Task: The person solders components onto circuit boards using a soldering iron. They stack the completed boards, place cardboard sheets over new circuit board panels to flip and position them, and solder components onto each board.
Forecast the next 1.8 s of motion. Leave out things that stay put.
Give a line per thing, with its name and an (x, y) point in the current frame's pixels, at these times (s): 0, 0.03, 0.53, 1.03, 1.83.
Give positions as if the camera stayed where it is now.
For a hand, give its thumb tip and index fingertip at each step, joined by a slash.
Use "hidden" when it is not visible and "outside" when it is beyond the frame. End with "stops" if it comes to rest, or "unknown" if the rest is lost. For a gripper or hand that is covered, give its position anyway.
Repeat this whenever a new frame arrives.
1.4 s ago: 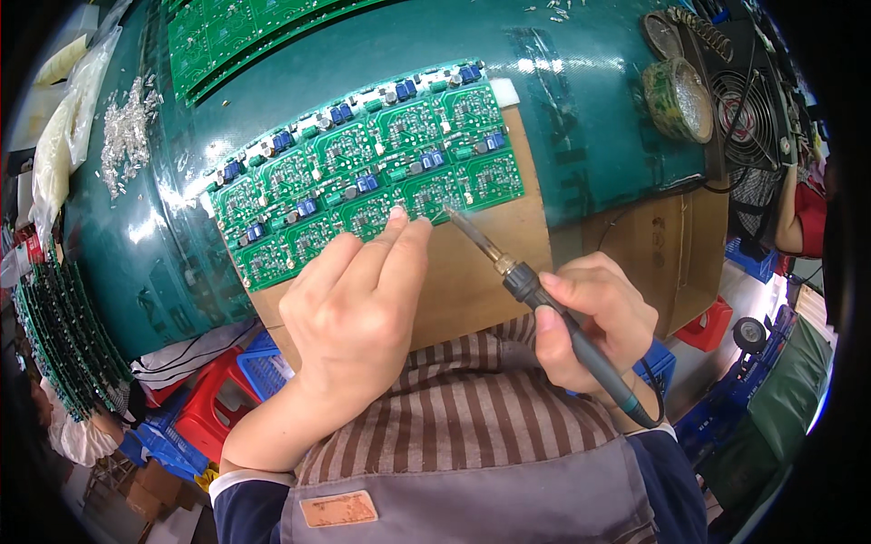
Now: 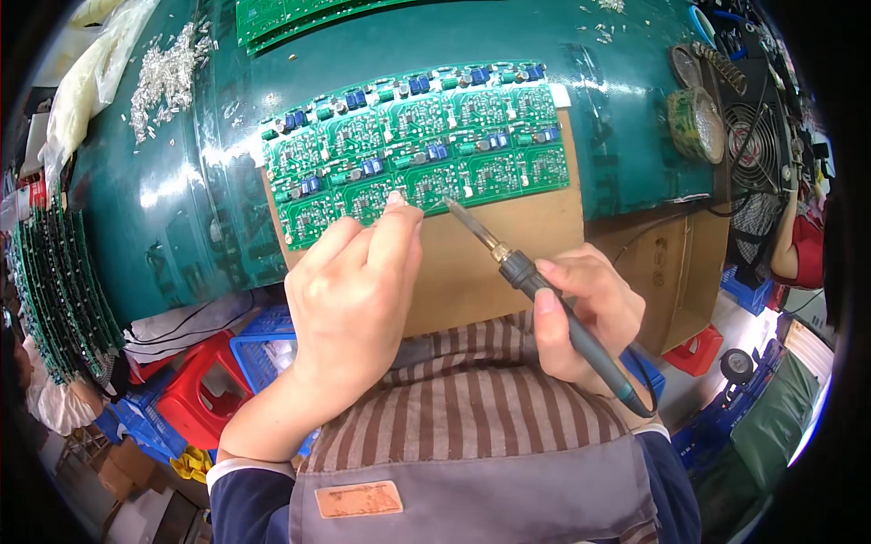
soldering iron: (542, 292) (541, 292) (524, 306) (486, 308) (434, 317)
thin solder wire: hidden hidden hidden (375, 225) (299, 242)
left hand: (403, 229)/(408, 221) (403, 229)/(408, 222) (378, 242)/(384, 227) (357, 247)/(359, 235) (298, 258)/(292, 244)
right hand: (535, 292)/(545, 268) (534, 292)/(544, 266) (522, 307)/(533, 281) (487, 308)/(491, 283) (436, 318)/(435, 298)

